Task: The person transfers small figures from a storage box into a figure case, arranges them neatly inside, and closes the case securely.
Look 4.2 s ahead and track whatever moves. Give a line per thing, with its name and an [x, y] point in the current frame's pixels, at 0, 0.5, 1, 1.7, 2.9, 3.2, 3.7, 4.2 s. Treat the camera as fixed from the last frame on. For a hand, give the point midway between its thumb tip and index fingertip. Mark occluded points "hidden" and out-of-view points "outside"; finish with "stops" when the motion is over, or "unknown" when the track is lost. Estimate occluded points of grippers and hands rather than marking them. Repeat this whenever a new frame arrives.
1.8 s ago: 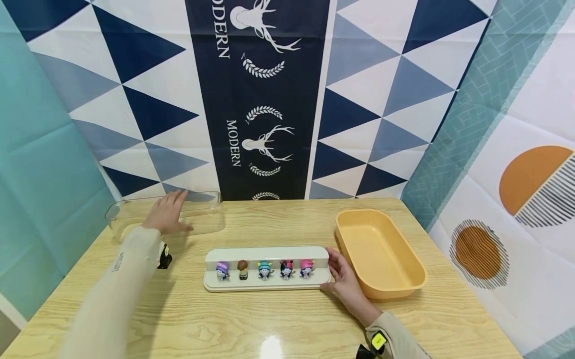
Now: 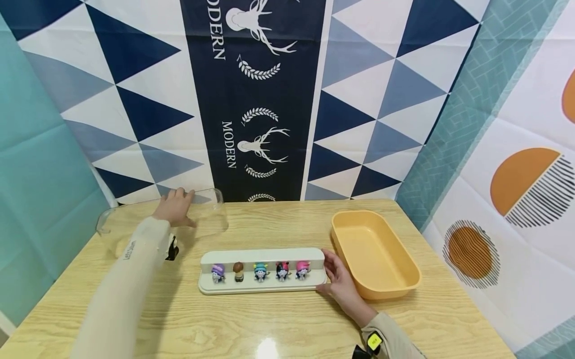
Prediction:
clear plastic case cover: [163, 219] [178, 212] [197, 210] [223, 221] [256, 243] [259, 246] stops
left hand: [204, 208] [221, 200] [242, 198] [271, 211] [301, 236] [303, 238] stops

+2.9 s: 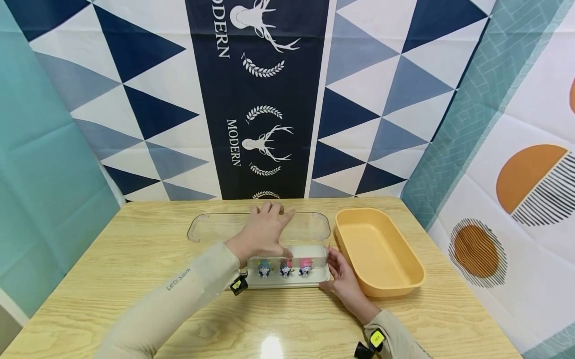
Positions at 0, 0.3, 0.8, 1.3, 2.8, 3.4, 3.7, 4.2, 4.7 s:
clear plastic case cover: [260, 240] [262, 243] [262, 244] [265, 246] [267, 255] stops
left hand: [305, 233] [307, 235] [307, 236] [310, 238] [310, 249] stops

